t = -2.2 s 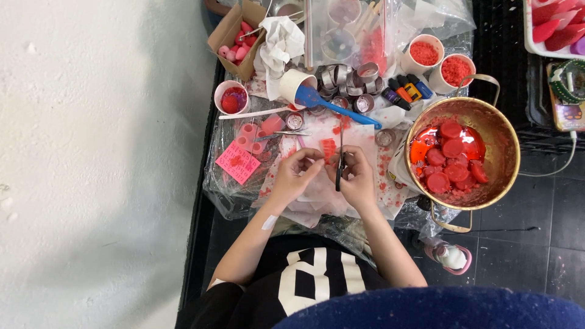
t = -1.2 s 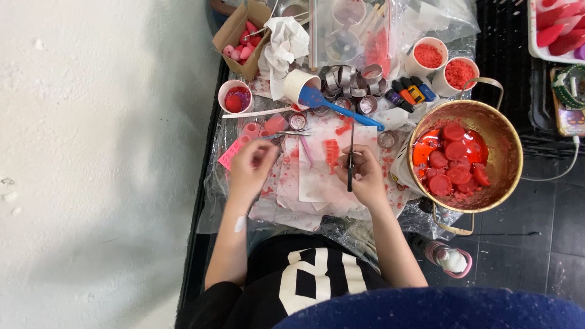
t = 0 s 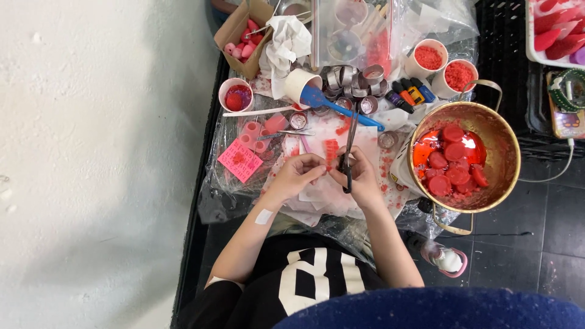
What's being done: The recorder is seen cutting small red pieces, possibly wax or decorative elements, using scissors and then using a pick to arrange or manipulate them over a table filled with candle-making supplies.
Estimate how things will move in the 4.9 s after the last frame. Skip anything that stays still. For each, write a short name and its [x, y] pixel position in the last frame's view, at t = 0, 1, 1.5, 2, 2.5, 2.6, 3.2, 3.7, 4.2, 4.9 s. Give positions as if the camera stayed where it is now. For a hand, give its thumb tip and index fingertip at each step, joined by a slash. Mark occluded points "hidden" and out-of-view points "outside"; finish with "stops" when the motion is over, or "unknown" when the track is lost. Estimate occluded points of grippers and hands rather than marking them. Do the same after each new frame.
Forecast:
black-handled scissors: [349, 154] [355, 148] [358, 145] [351, 145] [358, 146] [359, 147] [484, 149] [441, 160] [450, 167] [459, 166]
small red wax piece: [328, 168] hidden hidden [332, 163] [332, 161] [332, 161] [373, 153] [416, 162] [421, 170] [430, 167]
left hand: [323, 170]/[326, 168] [414, 153]/[410, 145] [346, 132]/[347, 122] [327, 163]/[328, 159] [324, 161]/[328, 161] [324, 161]/[327, 159] [369, 154]/[372, 150] [401, 159]/[403, 155] [412, 167]/[416, 163] [423, 171]/[428, 156]
right hand: [331, 172]/[339, 154] [341, 159]/[344, 144] [337, 163]/[348, 146] [333, 167]/[340, 150] [338, 163]/[347, 148] [339, 163]/[348, 148] [466, 166]/[491, 157] [414, 172]/[439, 156] [422, 173]/[446, 159] [437, 176]/[461, 159]

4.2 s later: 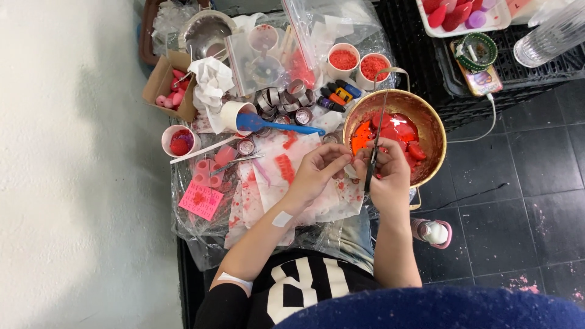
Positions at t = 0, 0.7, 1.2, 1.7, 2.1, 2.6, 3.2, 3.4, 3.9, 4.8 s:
black-handled scissors: [376, 149] [384, 146] [384, 144] [389, 144] [393, 144] [400, 138] [398, 129] [361, 131] [298, 166] hidden
small red wax piece: [354, 159] [361, 154] [365, 158] [369, 157] [371, 157] [363, 152] hidden hidden hidden hidden
left hand: [345, 159]/[349, 154] [356, 159]/[357, 144] [360, 162]/[360, 140] [363, 161]/[363, 142] [367, 160]/[368, 142] [359, 157]/[359, 140] [202, 186]/[195, 176] [193, 199]/[187, 194] [271, 191]/[267, 184] [314, 160]/[308, 152]
right hand: [355, 162]/[370, 144] [369, 160]/[383, 139] [368, 162]/[380, 143] [373, 161]/[384, 143] [375, 160]/[387, 142] [390, 156]/[404, 137] [395, 152]/[402, 130] [362, 156]/[368, 129] [305, 187]/[315, 175] [287, 187]/[285, 166]

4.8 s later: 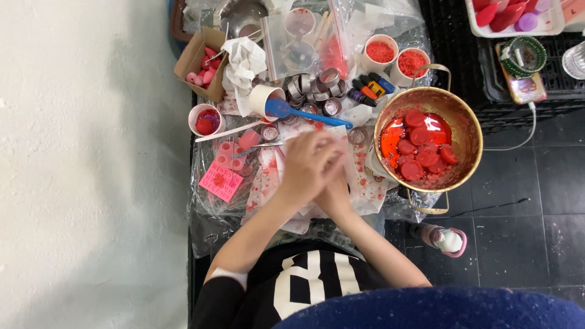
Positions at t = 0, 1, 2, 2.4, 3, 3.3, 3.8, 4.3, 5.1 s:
short red wax strip: hidden [313, 134] [311, 147] [308, 147] stops
left hand: [345, 158]/[340, 150] [298, 144]/[300, 137] [307, 146]/[308, 140] [303, 153]/[304, 146] [305, 156]/[305, 147] [305, 157]/[305, 150] [305, 154]/[309, 153] [305, 153]/[306, 150] [300, 152]/[305, 149]
right hand: [310, 182]/[311, 160] [312, 135]/[319, 130] [315, 152]/[320, 138] [315, 153]/[317, 142] [314, 154]/[312, 151] stops

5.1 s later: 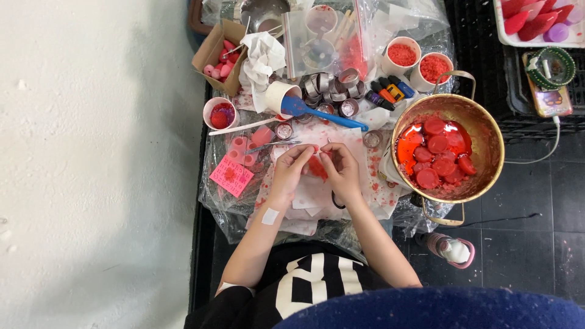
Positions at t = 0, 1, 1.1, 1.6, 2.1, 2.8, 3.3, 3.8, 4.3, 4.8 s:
short red wax strip: [317, 150] [319, 149] [319, 149] [314, 154] [314, 152] [314, 155] [314, 156] [324, 161] [325, 155] [326, 150]
left hand: [310, 151]/[316, 148] [234, 169]/[229, 169] [234, 173]/[231, 173] [252, 156]/[248, 153] [312, 162]/[306, 153] [309, 157]/[306, 148] [311, 158]/[308, 151] [305, 142]/[305, 136] [379, 143]/[392, 130] [318, 154]/[320, 146]

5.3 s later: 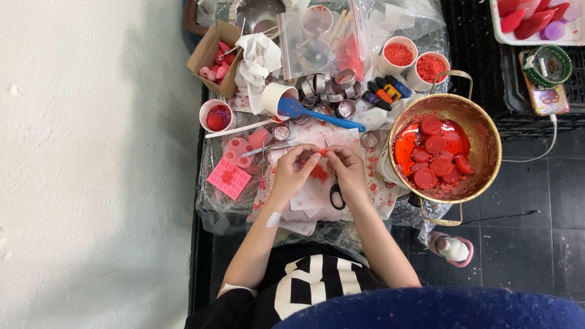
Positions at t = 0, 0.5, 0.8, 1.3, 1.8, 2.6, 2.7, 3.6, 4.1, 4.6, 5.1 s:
short red wax strip: [323, 152] [324, 154] [326, 154] [326, 155] [320, 154] [317, 155] [318, 154] [320, 154] [315, 157] stops
right hand: [329, 153]/[326, 150] [328, 155]/[322, 154] [330, 155]/[324, 155] [333, 152]/[326, 153] [325, 157]/[322, 147] [325, 156]/[321, 155] [323, 158]/[319, 156] [321, 159]/[319, 156] [317, 161]/[319, 155] [326, 153]/[329, 149] [318, 158]/[320, 153]

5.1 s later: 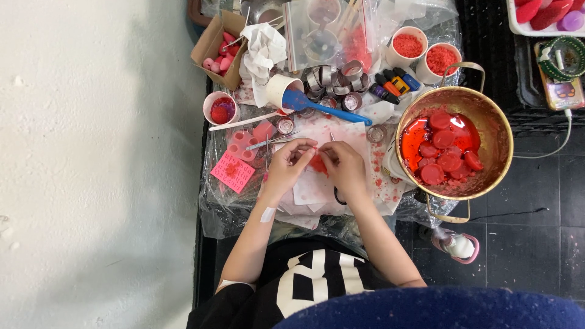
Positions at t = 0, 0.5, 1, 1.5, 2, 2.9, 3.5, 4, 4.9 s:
black-handled scissors: [341, 172] [341, 172] [341, 172] [341, 172] [341, 172] [341, 172] [336, 168] [341, 173] [335, 143]
left hand: [313, 152]/[316, 146] [314, 153]/[315, 148] [316, 157]/[319, 150] [318, 158]/[320, 153] [314, 155]/[314, 148] [307, 151]/[311, 142] [308, 155]/[303, 141] [309, 154]/[306, 147] [309, 162]/[310, 153]
right hand: [323, 154]/[324, 148] [322, 155]/[321, 148] [323, 153]/[323, 152] [326, 154]/[326, 154] [326, 152]/[325, 152] [442, 140]/[437, 134] [341, 177]/[346, 170] [348, 192]/[354, 174] [320, 158]/[328, 140]

